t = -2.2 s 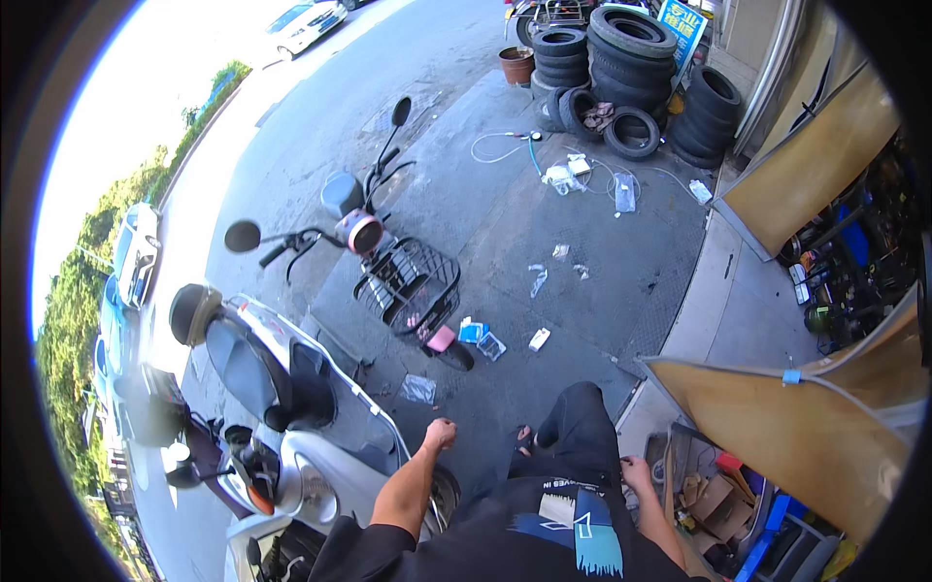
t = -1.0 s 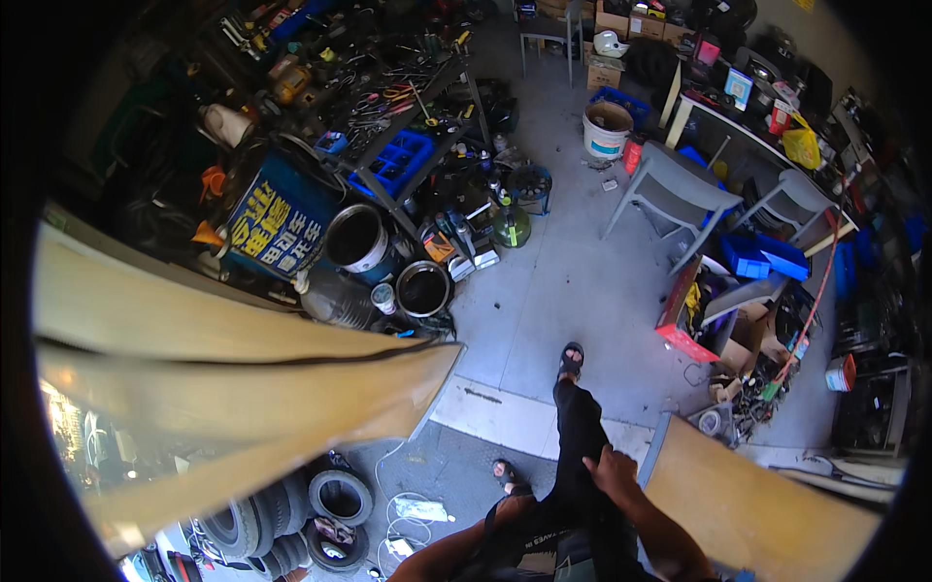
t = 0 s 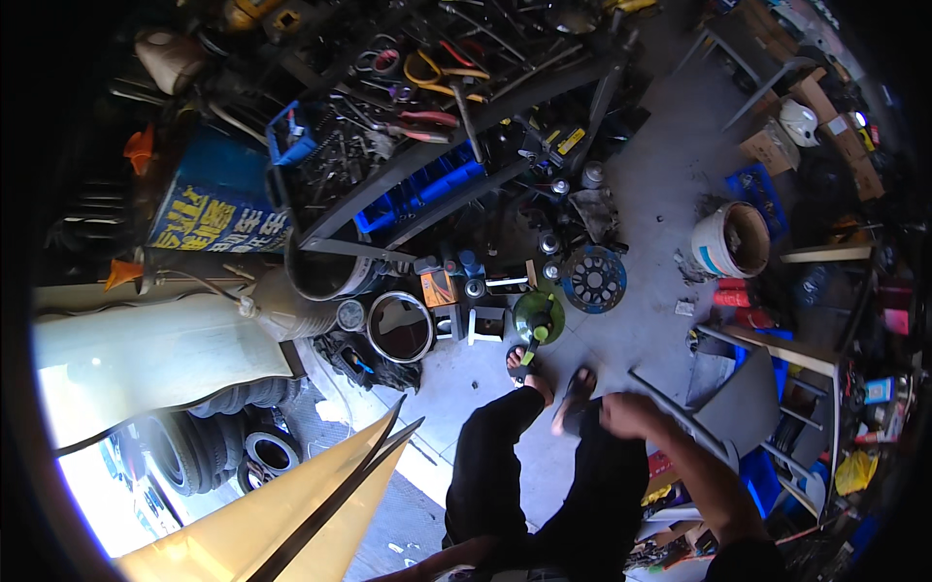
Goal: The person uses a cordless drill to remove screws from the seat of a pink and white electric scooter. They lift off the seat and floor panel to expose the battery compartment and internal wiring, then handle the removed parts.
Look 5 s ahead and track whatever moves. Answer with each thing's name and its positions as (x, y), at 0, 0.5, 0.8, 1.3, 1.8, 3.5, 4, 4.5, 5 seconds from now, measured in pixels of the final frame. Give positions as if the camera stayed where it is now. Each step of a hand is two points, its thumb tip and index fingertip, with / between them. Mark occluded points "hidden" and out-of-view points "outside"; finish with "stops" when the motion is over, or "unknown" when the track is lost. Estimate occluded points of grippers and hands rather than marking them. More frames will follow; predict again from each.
black and yellow cordless drill: (553, 134) (510, 107) (519, 111) (614, 243) (617, 238) (615, 244) (621, 248) (637, 265) (650, 294)
left hand: (505, 550)/(506, 554) (562, 355)/(550, 362) (516, 297)/(525, 288) (490, 211)/(488, 207) (484, 157)/(481, 157) (477, 151)/(474, 141) (487, 130)/(479, 137) (536, 191)/(533, 193) (527, 167)/(515, 164)
right hand: (601, 414)/(610, 413) (523, 124)/(525, 106) (536, 133)/(544, 119) (605, 235)/(596, 236) (612, 231)/(592, 232) (606, 237)/(589, 235) (611, 243)/(595, 239) (630, 265)/(610, 257) (628, 290)/(616, 286)

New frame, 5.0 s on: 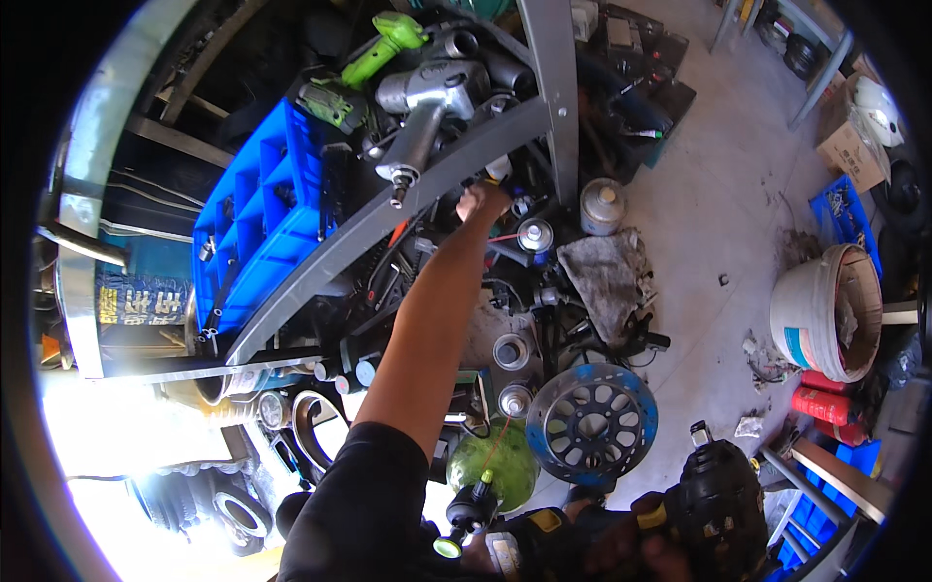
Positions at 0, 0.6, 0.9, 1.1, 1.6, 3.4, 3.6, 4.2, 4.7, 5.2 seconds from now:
black and yellow cordless drill: (692, 517) outside hidden hidden hidden outside outside outside outside outside
orange-handled screwdriver: hidden (333, 557) hidden hidden hidden outside outside outside outside outside
left hand: (501, 199)/(485, 197) outside unknown
right hand: (641, 514)/(619, 488) outside unknown

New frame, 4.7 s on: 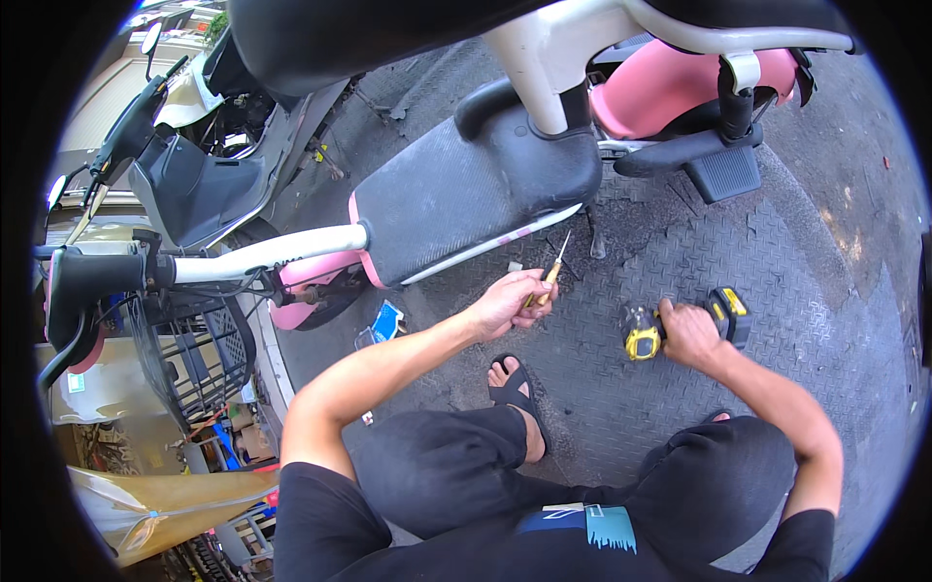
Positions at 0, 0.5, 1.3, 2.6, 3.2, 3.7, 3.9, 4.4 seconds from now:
black and yellow cordless drill: (673, 326) (618, 350) stops
orange-handled screwdriver: (553, 271) (589, 322) (557, 140) (560, 150) (556, 151) (556, 155) (546, 155) (466, 202)
long green and black driver bit: (527, 301) (567, 334) (564, 357) stops
left hand: (549, 286)/(550, 294) (589, 341)/(579, 338) (510, 237)/(506, 226) (532, 149)/(534, 119) (533, 144)/(535, 123) (532, 148)/(534, 126) (532, 143)/(533, 127) (435, 257)/(442, 254)
right hand: (669, 336)/(671, 316) (591, 321)/(595, 335) (557, 142)/(578, 151) (559, 154)/(571, 158) (553, 155)/(565, 167) (547, 155)/(558, 168) (542, 156)/(554, 167) (467, 207)/(475, 205)

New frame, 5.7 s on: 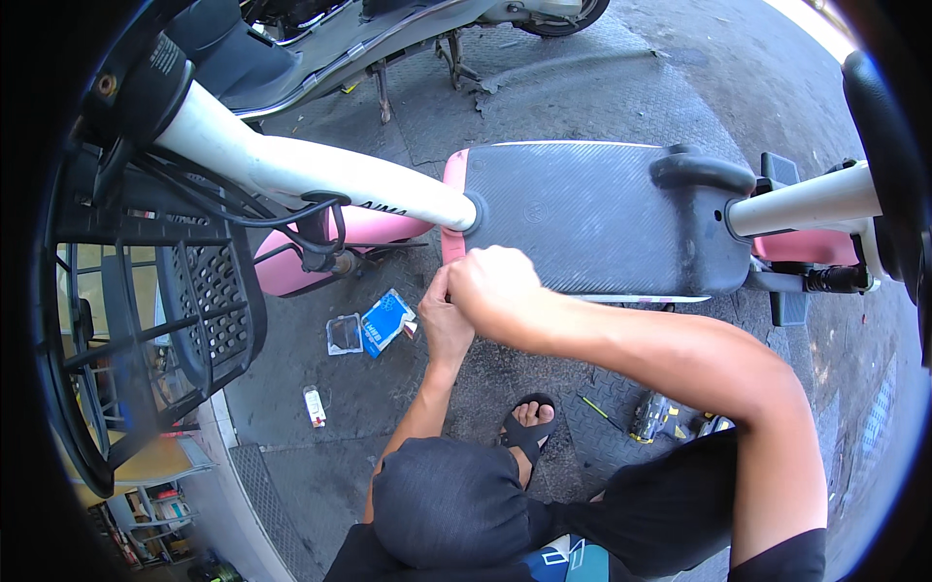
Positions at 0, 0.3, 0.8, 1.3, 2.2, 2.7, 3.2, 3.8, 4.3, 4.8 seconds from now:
orange-handled screwdriver: hidden (501, 269) (505, 268) (504, 270) (501, 272) (506, 272) (503, 275) (512, 198) (506, 189) (500, 181)
left hand: (481, 284)/(463, 261) (482, 280)/(468, 260) (485, 280)/(475, 256) (475, 272)/(467, 253) (487, 281)/(479, 258) (489, 282)/(479, 256) (496, 280)/(480, 253) (487, 272)/(475, 262) (414, 254)/(431, 256) (461, 248)/(469, 255)
right hand: (475, 298)/(482, 293) (508, 275)/(522, 276) (513, 272)/(528, 277) (472, 276)/(482, 269) (509, 278)/(527, 279) (514, 281)/(530, 280) (513, 284)/(529, 281) (515, 204)/(528, 214) (500, 183)/(514, 190) (497, 164)/(494, 163)

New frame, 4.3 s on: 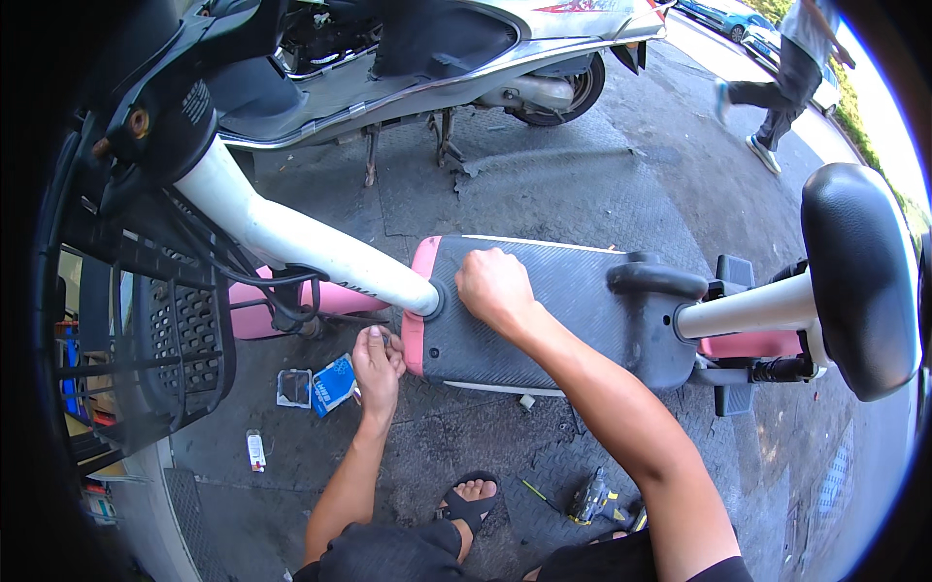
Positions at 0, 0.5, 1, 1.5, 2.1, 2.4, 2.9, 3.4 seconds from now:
orange-handled screwdriver: (473, 279) (467, 270) (462, 261) (461, 266) (487, 363) (500, 409) (520, 477) (483, 524)
left hand: (375, 327)/(391, 331) (421, 330)/(427, 338) (466, 299)/(451, 275) (462, 296)/(460, 282) (452, 288)/(443, 276) (443, 249)/(436, 248) (440, 248)/(436, 248) (467, 245)/(449, 244)
right hand: (465, 273)/(477, 280) (466, 254)/(463, 252) (467, 272)/(481, 274) (468, 275)/(480, 278) (457, 278)/(469, 277) (455, 271)/(468, 276) (539, 484)/(548, 482) (540, 524)/(542, 505)

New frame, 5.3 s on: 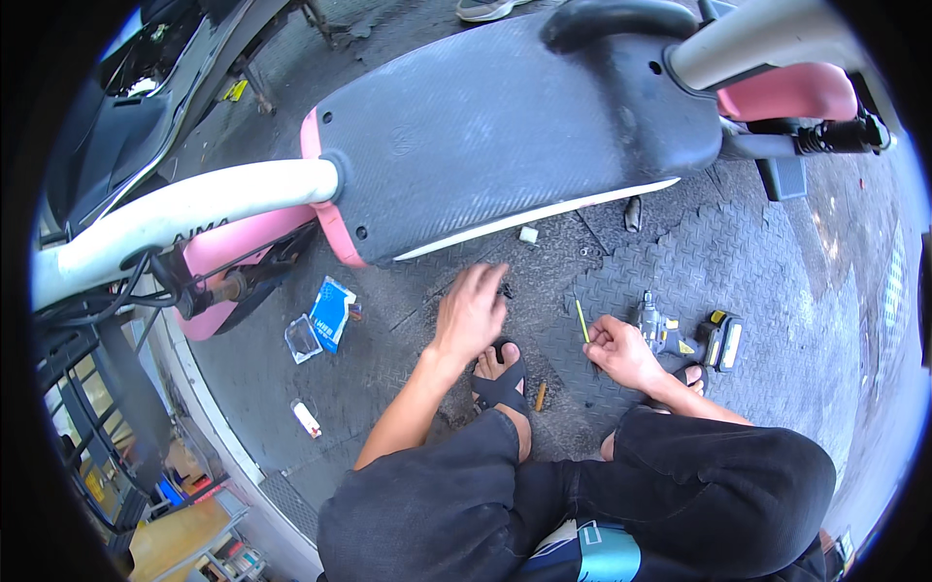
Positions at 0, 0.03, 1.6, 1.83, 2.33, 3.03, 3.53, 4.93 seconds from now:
black and yellow cordless drill: (676, 335) (676, 335) (733, 318) (803, 296) (862, 82) (849, 82) (843, 76) (850, 82)
long green and black driver bit: (582, 324) (582, 324) hidden (561, 186) (662, 43) hidden hidden hidden
left hand: (509, 306)/(517, 277) (514, 310)/(523, 278) (607, 294)/(637, 263) (666, 227)/(697, 192) (698, 26)/(717, 22) (694, 46)/(712, 34) (694, 46)/(701, 36) (698, 53)/(707, 37)
right hand: (585, 349)/(591, 343) (583, 349)/(588, 344) (691, 365)/(696, 321) (762, 341)/(767, 288) (803, 67)/(846, 132) (783, 67)/(806, 94) (789, 79)/(807, 101) (822, 116)/(820, 82)

